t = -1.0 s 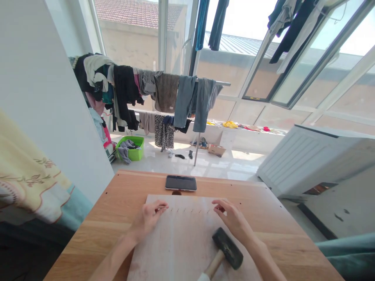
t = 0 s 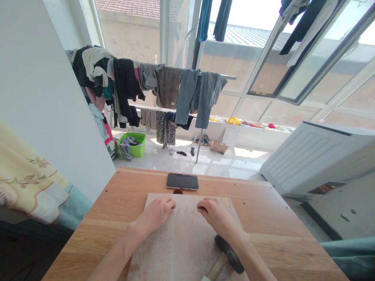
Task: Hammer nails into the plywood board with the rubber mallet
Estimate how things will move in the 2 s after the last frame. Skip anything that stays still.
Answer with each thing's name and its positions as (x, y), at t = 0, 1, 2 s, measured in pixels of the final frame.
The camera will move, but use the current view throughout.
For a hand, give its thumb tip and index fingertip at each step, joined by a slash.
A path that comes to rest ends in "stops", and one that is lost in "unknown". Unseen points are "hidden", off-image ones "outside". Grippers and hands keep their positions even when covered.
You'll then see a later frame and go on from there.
bunch of steel nails: (174, 208) (174, 210) (156, 238)
left hand: (170, 208)/(174, 214) (176, 204)/(179, 207) (157, 222)/(158, 221)
right hand: (201, 208)/(197, 216) (188, 205)/(185, 214) (177, 216)/(177, 220)

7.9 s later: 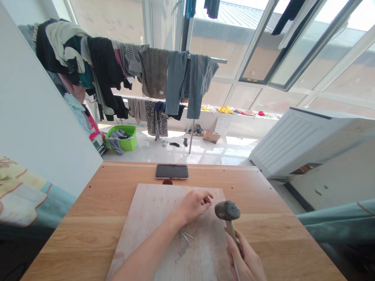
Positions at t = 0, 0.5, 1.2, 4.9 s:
rubber mallet: (230, 224) (227, 218) (230, 228) (216, 226)
left hand: (209, 205)/(214, 201) (209, 205)/(214, 197) (191, 240)/(191, 239) (189, 202)/(194, 199)
right hand: (227, 236)/(224, 234) (223, 227)/(220, 221) (228, 239)/(223, 237) (214, 238)/(211, 232)

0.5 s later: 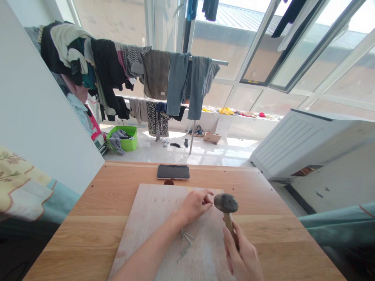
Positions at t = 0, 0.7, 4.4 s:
rubber mallet: (228, 218) (232, 228) (217, 226)
left hand: (210, 205)/(215, 197) (192, 240)/(193, 238) (190, 202)/(195, 199)
right hand: (224, 227)/(222, 221) (229, 239)/(224, 238) (216, 237)/(212, 232)

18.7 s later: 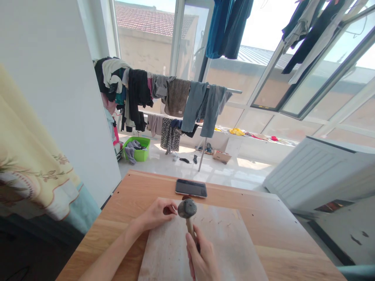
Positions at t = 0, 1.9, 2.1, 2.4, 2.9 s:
plywood board: (199, 246) (264, 270) (290, 279) (285, 277) (203, 254)
rubber mallet: (189, 222) outside stops
steel nail: (176, 214) (264, 224) stops
left hand: (174, 217)/(178, 213) outside/(224, 259) outside/(260, 264) (243, 274)/(249, 260) (159, 240)/(163, 233)

